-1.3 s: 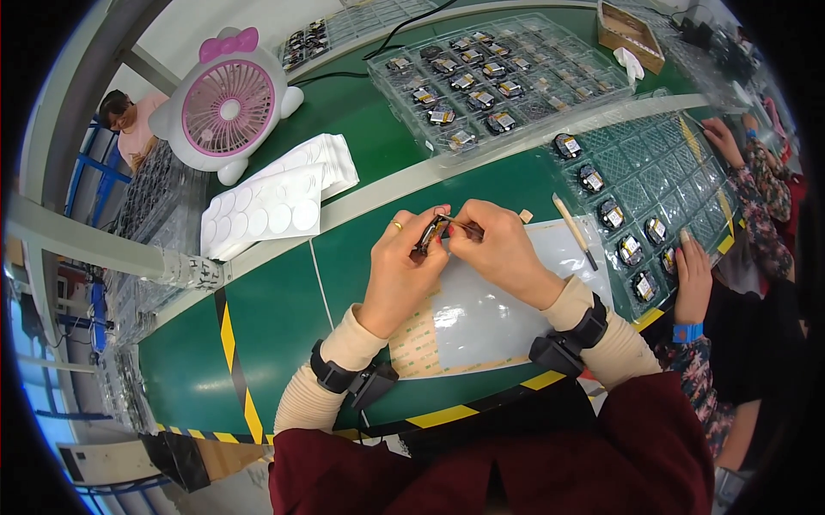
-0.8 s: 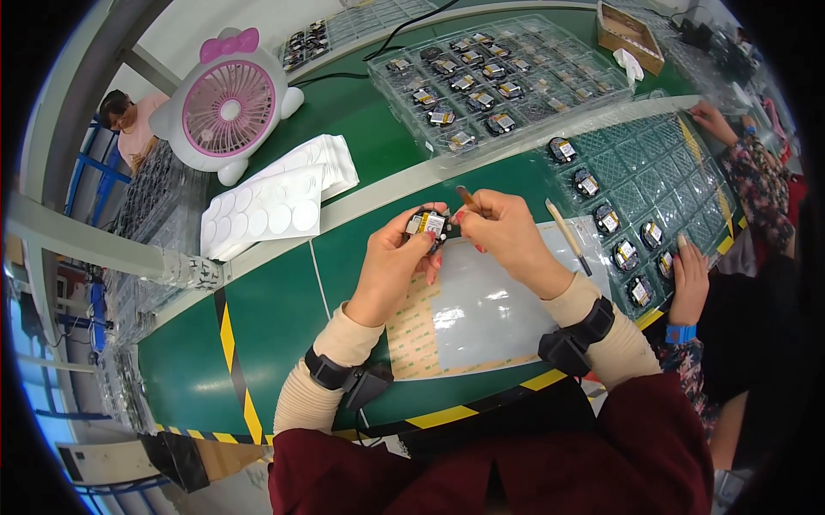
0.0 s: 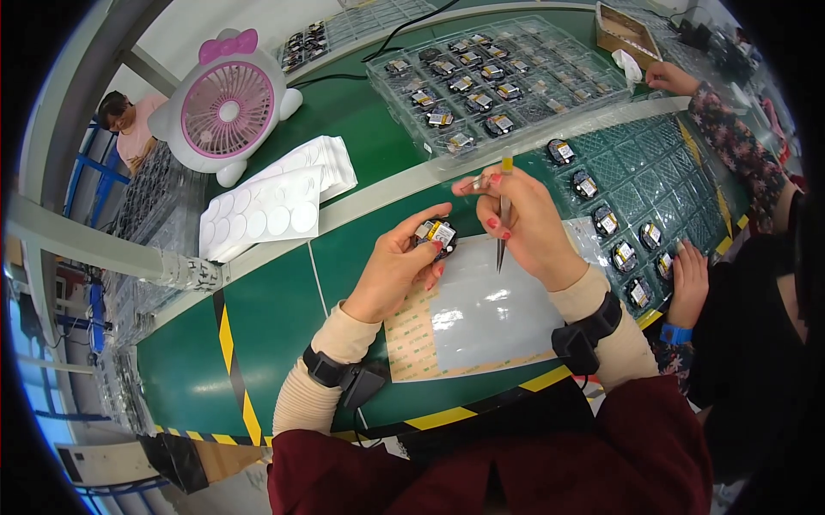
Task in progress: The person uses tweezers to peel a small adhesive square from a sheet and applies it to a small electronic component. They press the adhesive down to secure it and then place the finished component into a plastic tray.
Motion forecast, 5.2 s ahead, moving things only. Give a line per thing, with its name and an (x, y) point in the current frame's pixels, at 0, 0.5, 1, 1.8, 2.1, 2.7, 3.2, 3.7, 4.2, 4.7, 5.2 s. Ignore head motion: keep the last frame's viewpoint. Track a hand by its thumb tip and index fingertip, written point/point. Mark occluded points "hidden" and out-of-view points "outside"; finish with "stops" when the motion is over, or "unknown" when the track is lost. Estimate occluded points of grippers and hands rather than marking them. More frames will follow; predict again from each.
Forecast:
small round black electronic component: (436, 236) (415, 217) (406, 215) (392, 203) (391, 206) (422, 206) (433, 223) (427, 218) (439, 223) (435, 214) (429, 207)
metal tweezers: (504, 216) (519, 194) (494, 216) (470, 189) (457, 192) (480, 190) (458, 210) hidden hidden hidden (492, 206)
left hand: (435, 248)/(448, 212) (417, 226)/(421, 191) (406, 221)/(408, 190) (385, 210)/(387, 178) (389, 209)/(390, 180) (416, 214)/(411, 184) (431, 227)/(438, 210) (426, 219)/(437, 208) (441, 236)/(446, 230) (429, 214)/(443, 208) (421, 208)/(421, 196)
right hand: (496, 171)/(480, 186) (486, 173)/(480, 183) (461, 204)/(453, 201) (449, 198)/(456, 195) (441, 201)/(450, 197) (459, 196)/(459, 185) (450, 211)/(447, 201) (465, 198)/(464, 186) (456, 208)/(458, 192) (451, 228)/(454, 219) (471, 202)/(470, 195)

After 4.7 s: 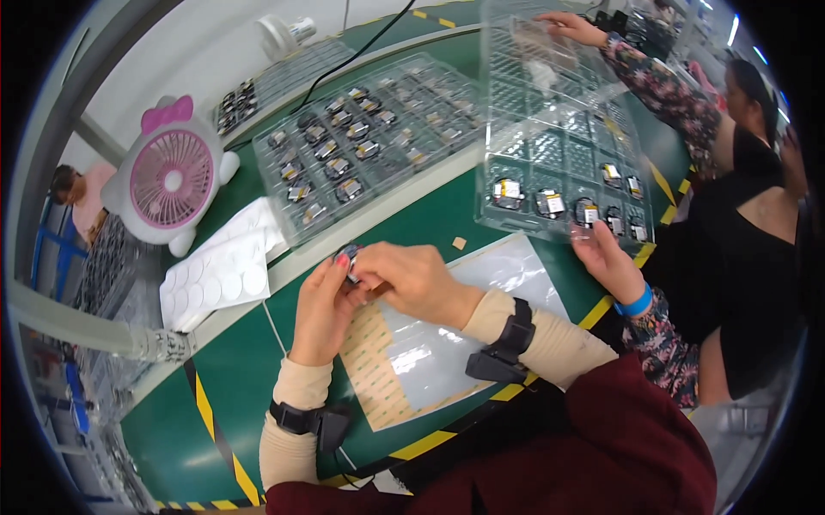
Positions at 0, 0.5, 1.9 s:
metal tweezers: hidden (401, 245) (419, 250)
left hand: (347, 263)/(359, 256) (340, 258)/(341, 248) (340, 262)/(344, 249)
right hand: (368, 272)/(366, 265) (380, 246)/(379, 239) (389, 247)/(382, 240)

